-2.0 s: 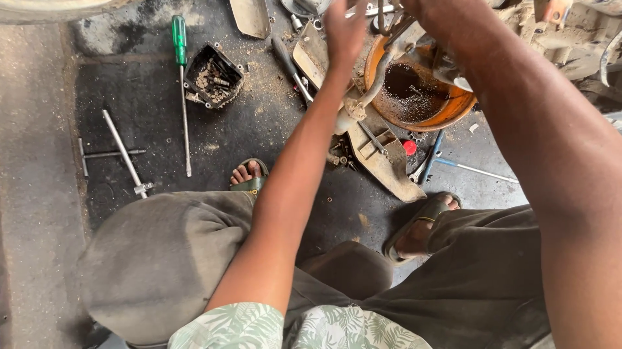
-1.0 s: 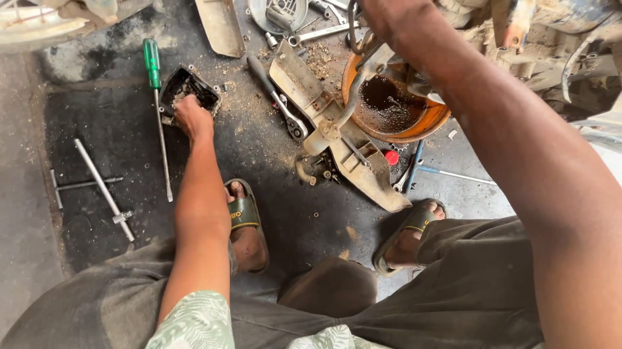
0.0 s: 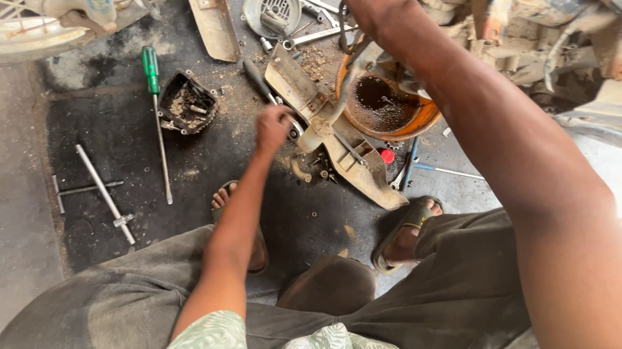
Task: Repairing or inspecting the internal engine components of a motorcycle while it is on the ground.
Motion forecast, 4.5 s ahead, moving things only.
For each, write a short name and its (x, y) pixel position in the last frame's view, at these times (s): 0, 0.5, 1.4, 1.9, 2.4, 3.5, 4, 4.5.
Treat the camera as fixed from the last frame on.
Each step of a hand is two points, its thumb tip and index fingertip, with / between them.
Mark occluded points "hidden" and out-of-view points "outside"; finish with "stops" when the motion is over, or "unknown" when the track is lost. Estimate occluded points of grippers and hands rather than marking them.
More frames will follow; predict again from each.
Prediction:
black cam sprocket with timing chain: hidden hidden hidden outside (362, 1) outside hidden hidden
left hand: (285, 116)/(287, 111) (326, 46)/(325, 40) (326, 14)/(319, 7) (332, 11)/outside outside outside outside outside

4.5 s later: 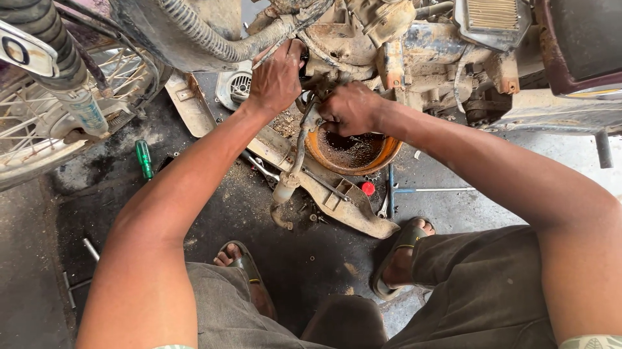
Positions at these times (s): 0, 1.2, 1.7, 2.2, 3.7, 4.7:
left hand: (294, 59)/(295, 45) (294, 73)/(290, 58) (300, 82)/(289, 64) (295, 73)/(282, 77) (297, 79)/(293, 66) (294, 64)/(289, 47)
right hand: (324, 126)/(334, 118) (303, 88)/(308, 64) (302, 93)/(303, 63) (291, 90)/(297, 62) (288, 101)/(287, 85) (263, 114)/(299, 81)

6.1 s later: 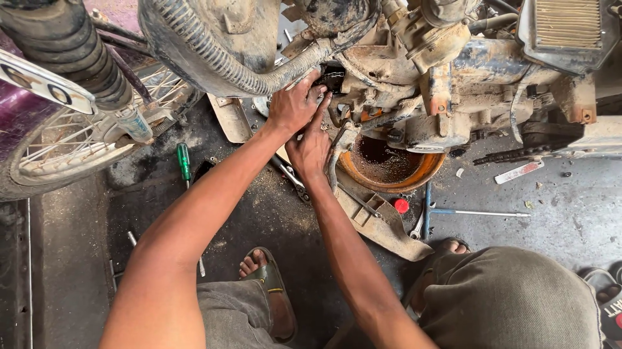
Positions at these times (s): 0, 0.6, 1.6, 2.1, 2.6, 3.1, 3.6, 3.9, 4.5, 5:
left hand: (320, 88)/(317, 72) (324, 87)/(319, 71) (321, 88)/(322, 72) (325, 92)/(319, 87) (323, 90)/(316, 90) (325, 101)/(319, 86) (322, 107)/(318, 89) (327, 103)/(323, 86) (321, 94)/(316, 86) (321, 95)/(318, 89)
right hand: (290, 132)/(337, 98) (303, 135)/(341, 94) (346, 145)/(337, 115) (341, 153)/(329, 110) (341, 152)/(325, 110) (337, 153)/(325, 107) (340, 150)/(327, 101) (338, 150)/(327, 100) (329, 146)/(328, 99) (328, 148)/(334, 96)

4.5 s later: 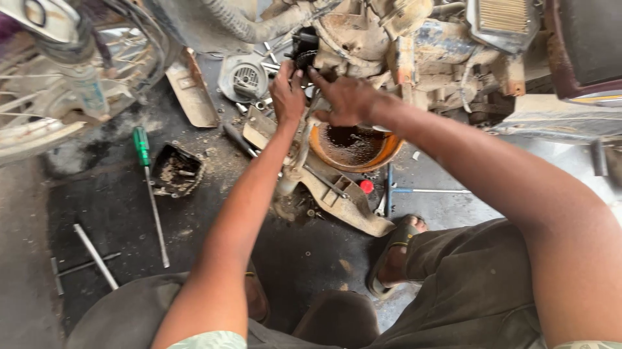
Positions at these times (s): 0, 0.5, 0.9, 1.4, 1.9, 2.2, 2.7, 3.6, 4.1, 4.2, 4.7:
left hand: (301, 69)/(296, 61) (303, 67)/(299, 62) (302, 66)/(297, 59) (300, 72)/(291, 64) (300, 73)/(292, 71) (301, 72)/(290, 65) (304, 70)/(294, 65) (305, 74)/(304, 72) (301, 74)/(296, 64) stops
right hand: (314, 114)/(311, 69) (312, 118)/(316, 66) (313, 117)/(318, 66) (310, 115)/(320, 68) (310, 119)/(314, 66) (309, 120)/(318, 65) (305, 118)/(323, 64) stops

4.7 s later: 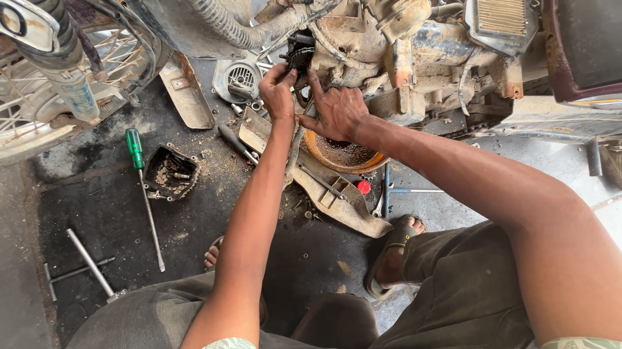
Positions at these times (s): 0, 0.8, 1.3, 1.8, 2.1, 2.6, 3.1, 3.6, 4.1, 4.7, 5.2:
left hand: (293, 72)/(290, 63) (292, 57)/(288, 47) (295, 55)/(293, 47) (302, 52)/(301, 39) (297, 59)/(293, 42) (289, 71)/(284, 61) (292, 70)/(283, 60) (289, 72)/(281, 65) (290, 74)/(287, 64) (294, 74)/(290, 66) (296, 74)/(290, 70)

